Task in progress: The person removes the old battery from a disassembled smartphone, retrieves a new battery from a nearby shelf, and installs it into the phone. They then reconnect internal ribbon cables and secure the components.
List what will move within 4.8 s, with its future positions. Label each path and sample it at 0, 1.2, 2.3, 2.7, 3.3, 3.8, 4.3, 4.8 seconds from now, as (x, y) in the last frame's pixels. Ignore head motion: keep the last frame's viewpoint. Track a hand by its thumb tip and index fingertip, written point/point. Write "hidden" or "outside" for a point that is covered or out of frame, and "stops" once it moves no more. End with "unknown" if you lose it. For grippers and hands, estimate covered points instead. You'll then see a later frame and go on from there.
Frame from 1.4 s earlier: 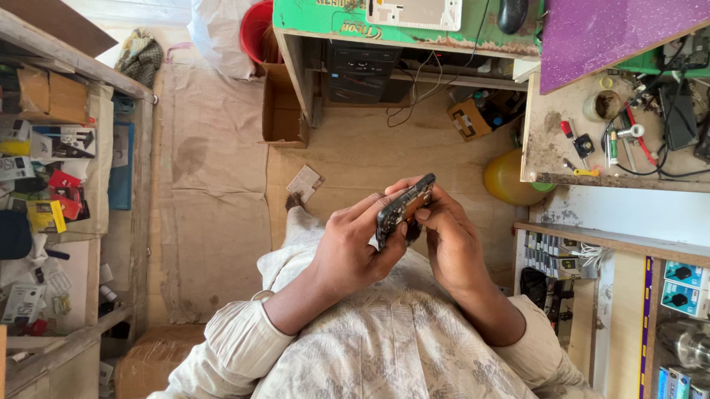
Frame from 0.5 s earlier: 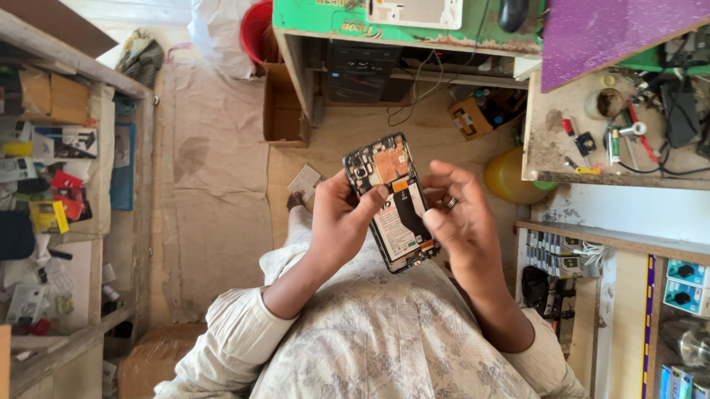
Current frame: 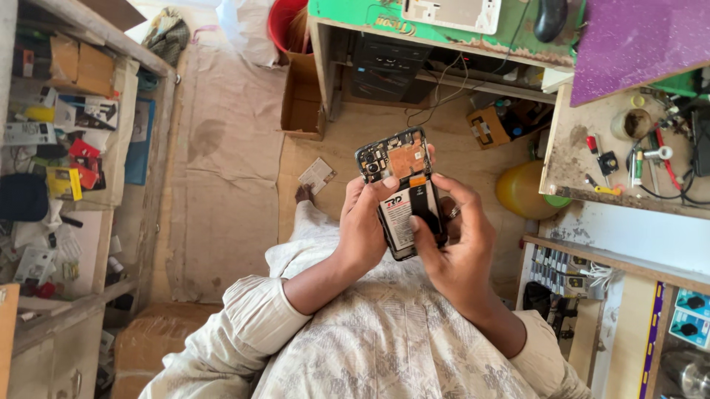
opened smartphone: (402, 194) (389, 184) (396, 188) (398, 189) (401, 190) (368, 187) (310, 184) (296, 145)
orange and black ribbon cable: (420, 203) (410, 195) (410, 190) (420, 189) (422, 180) (453, 122) (387, 1) (383, 9)
white phone battery: (404, 217) (393, 203) (399, 203) (402, 201) (410, 207) (376, 199) (318, 196) (307, 154)
small charging circuit board: hidden (419, 243) (418, 242) (424, 241) (430, 239) (402, 228) (351, 223) (342, 173)
left hand: (391, 182)/(418, 155) (328, 129)/(405, 120) (349, 126)/(417, 133) (390, 145)/(424, 135) (412, 175)/(422, 136) (361, 166)/(380, 132) (290, 161)/(317, 129) (280, 126)/(292, 90)
right hand: (412, 213)/(436, 176) (435, 234)/(439, 223) (440, 236)/(433, 220) (441, 223)/(437, 215) (447, 214)/(448, 197) (464, 155)/(465, 144) (389, 2)/outside (346, 176)/(350, 151)

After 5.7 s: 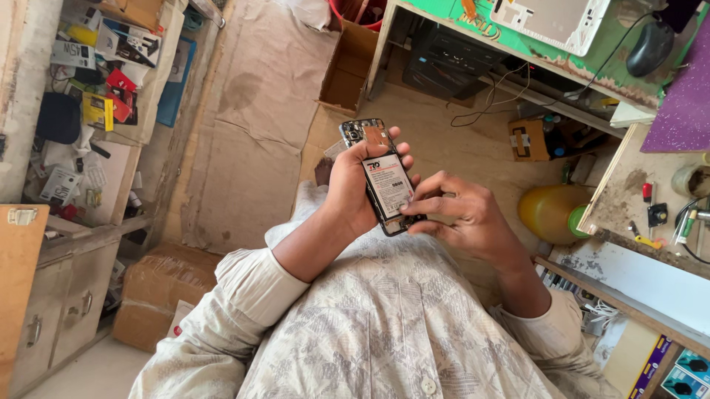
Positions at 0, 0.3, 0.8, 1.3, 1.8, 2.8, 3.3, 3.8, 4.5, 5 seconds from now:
opened smartphone: (382, 177) (384, 185) (389, 192) (389, 196) (375, 186) (334, 197) (304, 197) (285, 205) (291, 173) (277, 171)
white phone battery: (388, 187) (390, 195) (392, 202) (390, 206) (382, 198) (340, 208) (311, 209) (292, 216) (292, 175) (280, 173)
small charging circuit board: (412, 221) (413, 228) (415, 240) (413, 245) (410, 229) (485, 40) outside hidden hidden hidden
left hand: (379, 148)/(394, 132) (383, 158)/(398, 143) (390, 165)/(407, 147) (390, 169)/(409, 154) (373, 163)/(389, 133) (318, 172)/(343, 138) (281, 174)/(313, 142) (262, 191)/(299, 166) (280, 167)/(305, 160) (263, 166)/(284, 157)
right hand: (409, 232)/(405, 207) (408, 250)/(405, 230) (405, 262)/(405, 245) (411, 260)/(408, 247) (419, 228)/(420, 218) (481, 36)/(486, 31) (416, 72)/(417, 79) (358, 204)/(373, 162) (309, 146)/(332, 118) (314, 140)/(319, 140)

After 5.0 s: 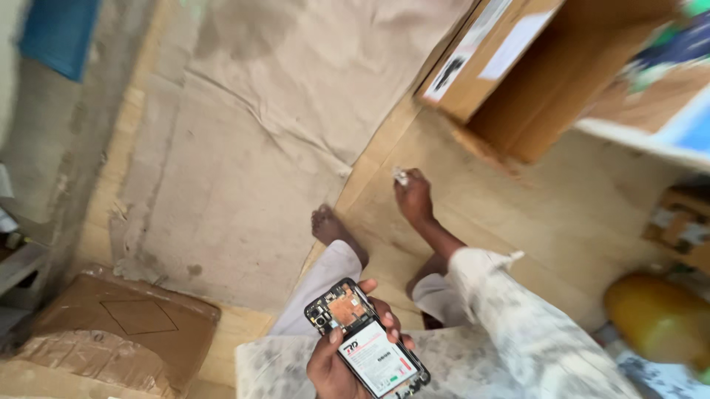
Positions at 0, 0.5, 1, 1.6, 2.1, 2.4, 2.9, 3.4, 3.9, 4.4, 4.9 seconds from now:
opened smartphone: (367, 345) outside outside outside hidden hidden hidden hidden hidden hidden hidden
white phone battery: (377, 359) outside outside hidden hidden hidden hidden hidden hidden hidden hidden
printed paper scrap: (401, 177) outside outside hidden hidden hidden hidden hidden hidden hidden hidden
left hand: (334, 328)/(371, 280) (308, 380)/(404, 268) unknown
right hand: (391, 172)/(398, 170) outside outside outside unknown

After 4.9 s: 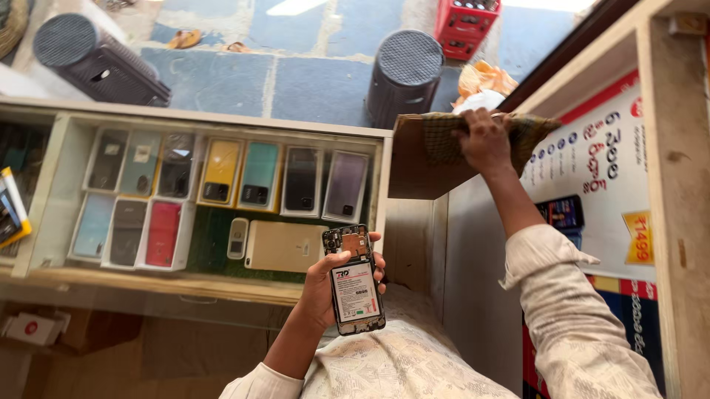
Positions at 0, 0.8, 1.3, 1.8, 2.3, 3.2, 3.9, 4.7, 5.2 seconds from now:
opened smartphone: (354, 279) (293, 290) (279, 362) outside outside outside outside outside outside
white phone battery: (356, 293) (294, 302) (274, 376) outside outside outside outside outside outside
left hand: (345, 255)/(377, 236) (281, 263)/(320, 244) (286, 334)/(333, 332) outside outside outside outside outside outside
right hand: (446, 129)/(458, 111) (375, 230)/(376, 229) outside outside outside outside outside outside outside

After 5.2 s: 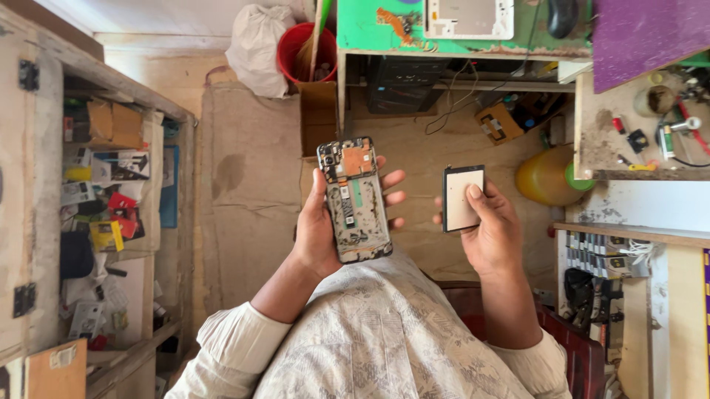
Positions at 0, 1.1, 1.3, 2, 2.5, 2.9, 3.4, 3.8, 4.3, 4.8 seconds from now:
opened smartphone: (355, 201) (368, 104) (388, 81) (449, 66) (454, 68) (444, 63) (415, 61) (398, 68) (400, 72) (435, 70)
white phone battery: (464, 198) hidden hidden hidden hidden hidden (513, 35) (495, 12) (470, 22) (480, 22)
left hand: (314, 167)/(380, 158) (330, 69)/(391, 68) (353, 42)/(417, 46) (405, 30)/(469, 24) (411, 31)/(471, 25) (401, 27)/(463, 22) (369, 29)/(431, 19) (345, 38)/(413, 19) (385, 58)/(412, 42) (426, 58)/(447, 49)
right hand: (473, 190)/(458, 177) (515, 132)/(526, 92) (558, 108)/(573, 53) unknown

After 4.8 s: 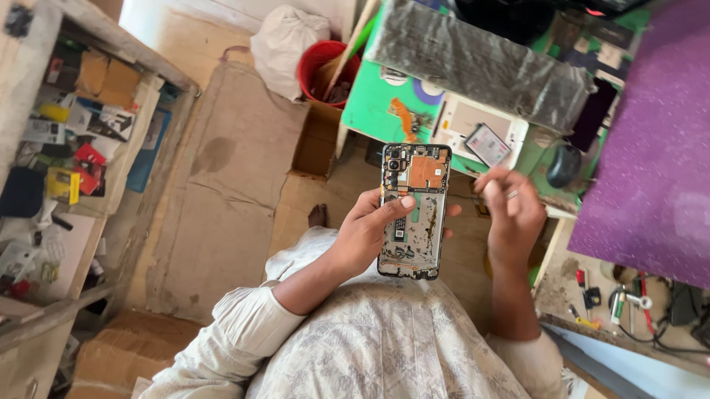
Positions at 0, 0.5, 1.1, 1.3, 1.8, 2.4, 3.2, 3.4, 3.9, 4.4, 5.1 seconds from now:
opened smartphone: (414, 211) (467, 236) (491, 281) (485, 290) (474, 326) (547, 373) (586, 394) outside (558, 398) (546, 392) (545, 385)
left hand: (408, 199)/(433, 192) (464, 224)/(478, 209) (487, 269)/(514, 242) (479, 277)/(509, 256) (470, 310)/(491, 295) (529, 343)/(541, 323) (577, 387)/(582, 347) (568, 390)/(576, 351) (549, 395)/(562, 365) (533, 384)/(546, 359) (525, 385)/(537, 345)
right hand: (492, 183)/(491, 173) (492, 264)/(496, 233) (512, 311)/(518, 279) (507, 321)/(513, 288) (504, 351)/(511, 324) (588, 377)/(603, 372) (625, 390)/(639, 384) (616, 398)/(629, 393) outside/(609, 397) (583, 396)/(594, 386) (581, 387)/(592, 377)

